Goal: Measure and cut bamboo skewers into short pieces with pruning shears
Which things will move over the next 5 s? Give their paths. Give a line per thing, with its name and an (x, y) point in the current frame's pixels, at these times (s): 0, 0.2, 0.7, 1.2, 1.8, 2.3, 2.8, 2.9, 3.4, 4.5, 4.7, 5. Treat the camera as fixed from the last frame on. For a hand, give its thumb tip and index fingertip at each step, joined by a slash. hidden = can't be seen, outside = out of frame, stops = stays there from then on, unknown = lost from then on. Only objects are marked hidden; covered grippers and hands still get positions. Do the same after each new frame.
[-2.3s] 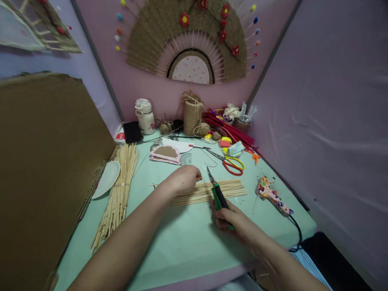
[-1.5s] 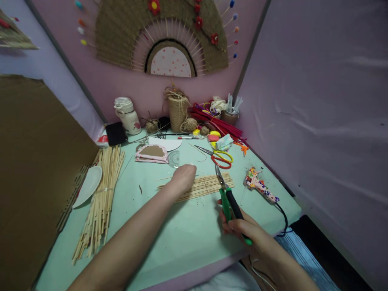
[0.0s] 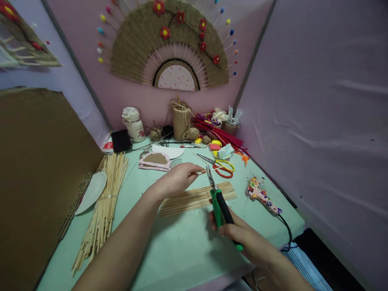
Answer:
green and black pruning shears: (219, 204) (219, 204) (218, 204) (217, 204) (216, 204) (223, 200) (232, 209) (232, 210) (227, 212) (222, 207) stops
short bamboo skewer pieces: (201, 172) (201, 173) (201, 175) (200, 176) (199, 176) (192, 176) (200, 187) (200, 187) (196, 169) (202, 175) stops
left hand: (197, 174)/(206, 172) (197, 174)/(206, 174) (196, 177)/(205, 176) (196, 178)/(204, 177) (195, 178)/(203, 178) (187, 180)/(191, 181) (195, 185)/(196, 189) (195, 185)/(196, 189) (195, 174)/(203, 173) (200, 181)/(209, 180) stops
right hand: (221, 230)/(210, 215) (222, 231)/(210, 214) (221, 231)/(209, 215) (220, 231)/(209, 217) (218, 229)/(211, 222) (221, 218)/(215, 208) (233, 230)/(223, 213) (234, 231)/(223, 214) (233, 240)/(219, 223) (226, 233)/(214, 217) (225, 233)/(214, 219) (226, 233)/(216, 221)

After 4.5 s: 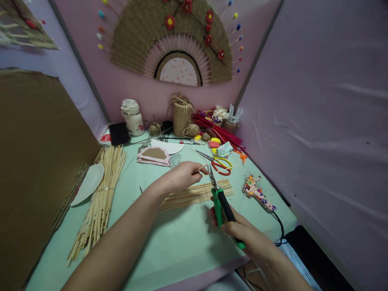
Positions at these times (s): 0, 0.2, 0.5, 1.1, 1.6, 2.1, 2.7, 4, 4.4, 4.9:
green and black pruning shears: (220, 202) (220, 202) (220, 202) (219, 202) (225, 198) (230, 205) (229, 208) (221, 203) stops
short bamboo skewer pieces: (202, 171) (201, 171) (202, 170) (202, 171) (197, 169) (201, 178) (198, 172) (201, 170) stops
left hand: (199, 177)/(208, 176) (199, 177)/(208, 176) (198, 177)/(208, 177) (198, 177)/(206, 177) (191, 176)/(195, 178) (194, 182)/(194, 186) (194, 175)/(197, 177) (200, 177)/(209, 175) stops
right hand: (224, 227)/(212, 211) (223, 227)/(212, 213) (223, 227)/(213, 215) (221, 226)/(212, 214) (224, 216)/(217, 205) (230, 225)/(221, 210) (231, 229)/(220, 212) (224, 227)/(211, 206) (224, 226)/(214, 214) (221, 225)/(212, 210)

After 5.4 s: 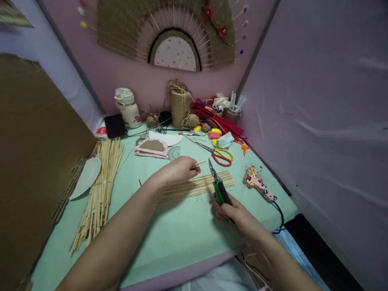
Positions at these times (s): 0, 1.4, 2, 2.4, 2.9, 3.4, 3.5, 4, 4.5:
green and black pruning shears: (220, 192) (225, 202) (223, 198) (223, 198) (222, 197) (222, 198) (222, 198) (228, 194) (229, 194)
short bamboo skewer pieces: (199, 164) (196, 156) (202, 164) (203, 164) (203, 164) (203, 165) (203, 166) (197, 162) (201, 171)
left hand: (195, 172)/(198, 175) (196, 162)/(201, 160) (203, 171)/(210, 170) (202, 171)/(210, 170) (202, 172)/(210, 171) (201, 173)/(210, 172) (201, 174)/(209, 173) (194, 168)/(198, 171) (194, 175)/(194, 178)
right hand: (220, 212)/(214, 202) (231, 226)/(219, 211) (228, 221)/(215, 204) (226, 221)/(214, 206) (226, 221)/(215, 207) (225, 220)/(214, 204) (224, 220)/(214, 205) (228, 210)/(222, 201) (230, 212)/(221, 199)

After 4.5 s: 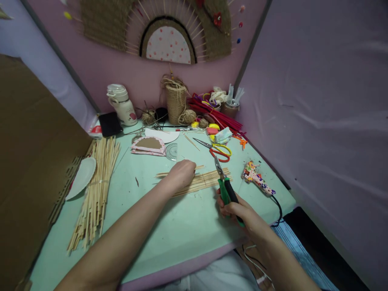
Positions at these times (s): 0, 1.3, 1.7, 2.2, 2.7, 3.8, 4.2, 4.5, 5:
green and black pruning shears: (226, 190) (219, 193) (219, 192) (219, 192) (218, 192) (214, 191) (225, 190) (226, 191) (224, 196)
short bamboo skewer pieces: (198, 167) (194, 155) (196, 158) (196, 158) (197, 160) (196, 164) (194, 162) (199, 168) (191, 154)
left hand: (191, 172)/(191, 175) (195, 165)/(204, 162) (195, 168)/(207, 164) (196, 168)/(207, 165) (194, 169)/(207, 166) (193, 171)/(194, 173) (187, 172)/(189, 173) (191, 175)/(192, 179) (189, 163)/(192, 163)
right hand: (226, 208)/(218, 195) (222, 214)/(211, 196) (222, 212)/(210, 192) (221, 213)/(210, 197) (221, 213)/(210, 199) (216, 211)/(210, 202) (225, 208)/(218, 198) (226, 208)/(218, 197) (225, 216)/(215, 199)

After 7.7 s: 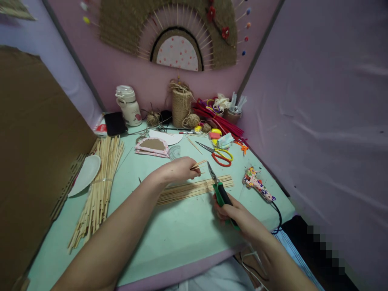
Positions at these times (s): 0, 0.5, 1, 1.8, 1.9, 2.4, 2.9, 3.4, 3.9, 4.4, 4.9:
green and black pruning shears: (221, 193) (230, 192) (231, 193) (221, 199) (221, 198) (220, 194) stops
short bamboo skewer pieces: (198, 165) (200, 166) (204, 172) (195, 154) (196, 155) (198, 158) (199, 158) (199, 158) (199, 159) (199, 160) (196, 164)
left hand: (194, 174)/(198, 176) (195, 172)/(194, 176) (195, 179)/(196, 182) (199, 165)/(202, 163) (199, 167)/(204, 163) (200, 169)/(206, 167) (200, 169)/(206, 168) (200, 170)/(207, 168) (199, 170)/(206, 168) (197, 171)/(201, 170) (191, 172)/(193, 175)
right hand: (221, 209)/(216, 202) (228, 210)/(220, 196) (228, 210)/(221, 196) (226, 220)/(214, 203) (224, 219)/(213, 203) (222, 215)/(213, 203) (221, 213)/(213, 202) (220, 214)/(212, 202) (220, 214)/(212, 203) (218, 213)/(212, 202) (218, 207)/(213, 200)

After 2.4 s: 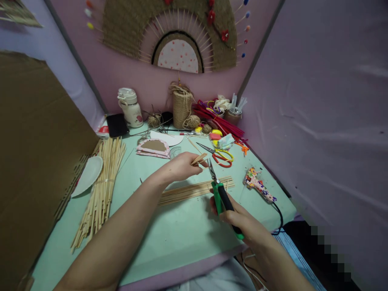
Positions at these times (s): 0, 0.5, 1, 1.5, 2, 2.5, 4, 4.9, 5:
green and black pruning shears: (220, 196) (220, 195) (219, 196) (219, 195) (217, 195) (220, 194) (230, 195) (222, 198) (222, 198)
left hand: (201, 171)/(207, 169) (201, 171)/(207, 169) (201, 171)/(207, 169) (199, 171)/(206, 170) (197, 172)/(202, 172) (191, 174)/(193, 176) (193, 167)/(196, 165) (200, 172)/(208, 170) (201, 172)/(208, 171)
right hand: (222, 216)/(213, 204) (222, 215)/(214, 204) (221, 216)/(212, 203) (221, 216)/(212, 204) (218, 214)/(212, 203) (218, 208)/(214, 201) (230, 210)/(221, 199) (225, 216)/(214, 198) (224, 216)/(214, 200)

